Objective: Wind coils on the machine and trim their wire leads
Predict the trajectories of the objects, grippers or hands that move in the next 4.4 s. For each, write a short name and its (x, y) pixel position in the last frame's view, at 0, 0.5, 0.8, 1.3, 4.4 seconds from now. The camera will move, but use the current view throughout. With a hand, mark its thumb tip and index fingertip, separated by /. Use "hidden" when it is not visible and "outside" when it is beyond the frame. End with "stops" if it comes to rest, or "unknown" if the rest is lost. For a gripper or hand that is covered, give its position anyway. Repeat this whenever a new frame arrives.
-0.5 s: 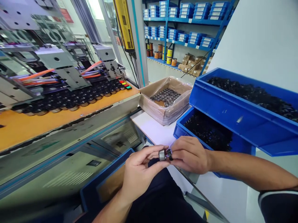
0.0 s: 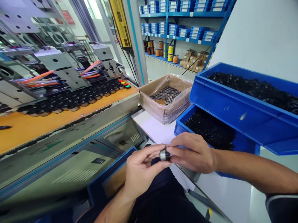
silver stator core with black insulator: (163, 155) (163, 158) (168, 157) (167, 160) hidden
left hand: (171, 163)/(166, 147) (171, 168)/(166, 148) (176, 164)/(168, 150) (170, 162)/(169, 152) unknown
right hand: (172, 158)/(169, 152) (171, 162)/(169, 155) (172, 164)/(170, 153) (175, 161)/(171, 158) outside

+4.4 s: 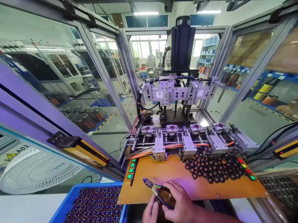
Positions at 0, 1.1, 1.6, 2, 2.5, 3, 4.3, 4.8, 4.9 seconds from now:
black-handled wire cutters: (157, 192) (174, 134) (148, 118) (153, 123) (153, 124) (159, 111) (180, 120) (209, 117) (210, 118)
right hand: (167, 205)/(159, 186) (178, 141)/(172, 138) (146, 120)/(147, 121) (146, 125)/(149, 127) (146, 125)/(148, 128) (159, 115)/(159, 115) (176, 123)/(179, 123) (204, 115)/(209, 121) (205, 116)/(211, 122)

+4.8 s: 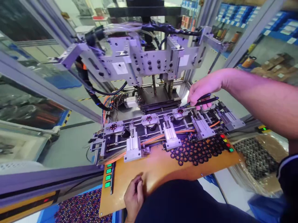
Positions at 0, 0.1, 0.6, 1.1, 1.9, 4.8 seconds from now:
black-handled wire cutters: (198, 103) (198, 104) (196, 107) (202, 100) (225, 98) (161, 167)
left hand: (139, 182)/(141, 176) (139, 181)/(141, 176) (140, 181)/(141, 176) (140, 181)/(141, 176) (141, 179)/(141, 176) (157, 180)/(158, 177)
right hand: (191, 99)/(198, 109) (192, 101)/(200, 109) (190, 110)/(196, 111) (198, 103)/(197, 106) (219, 101)/(227, 101) unknown

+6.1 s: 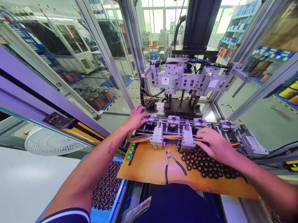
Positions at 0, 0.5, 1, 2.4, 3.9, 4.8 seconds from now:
copper-wound stator: (149, 117) (149, 116) (148, 114) (148, 163) (149, 159) (149, 159)
copper-wound stator: (174, 119) (173, 118) hidden (175, 166) (155, 160) (155, 160)
left hand: (147, 120)/(148, 117) (149, 120)/(149, 119) (149, 115)/(148, 116) (152, 167)/(137, 161) (201, 125)/(201, 123) (207, 123)/(205, 124)
right hand: (197, 141)/(195, 139) (172, 124)/(173, 120) unknown

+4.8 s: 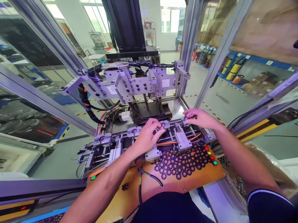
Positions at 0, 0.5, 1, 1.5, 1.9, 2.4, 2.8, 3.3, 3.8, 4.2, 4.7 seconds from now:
copper-wound stator: (161, 126) (133, 181) (108, 215) (113, 205) (122, 196) stops
copper-wound stator: (186, 118) (148, 186) outside (123, 208) hidden hidden hidden hidden hidden hidden hidden
unwound black and silver stator: hidden hidden hidden hidden hidden (165, 174) (129, 213) (119, 203) (100, 136) stops
left hand: (162, 130)/(162, 130) (131, 190)/(122, 191) outside (113, 207)/(108, 206) (128, 200)/(114, 185) (128, 202)/(113, 190) outside/(128, 205) (116, 216)/(108, 205) (113, 195)/(107, 186) stops
right hand: (185, 122)/(187, 122) (157, 185)/(155, 185) outside (126, 206)/(128, 207) (146, 200)/(144, 201) (163, 181)/(162, 182) outside (112, 212)/(109, 215) (97, 140)/(97, 140) (100, 139)/(101, 140) (104, 137)/(103, 141)

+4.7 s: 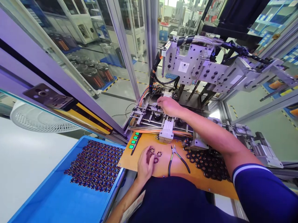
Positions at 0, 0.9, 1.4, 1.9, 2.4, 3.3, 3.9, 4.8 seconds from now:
unwound black and silver stator: hidden hidden (196, 161) (187, 168) (182, 164) (186, 112) (186, 112) (190, 115)
left hand: (152, 155)/(150, 147) (163, 115)/(163, 108) (166, 120)/(163, 107) (184, 180)/(183, 163) (177, 170)/(178, 159) (163, 155)/(161, 150) (164, 157)/(161, 149) (164, 159)/(161, 147)
right hand: (162, 107)/(159, 109) (211, 170)/(204, 165) (193, 163)/(190, 162) (190, 173)/(186, 170) (188, 168)/(184, 168) (188, 114)/(185, 116) (187, 114)/(186, 117) (205, 121)/(195, 113)

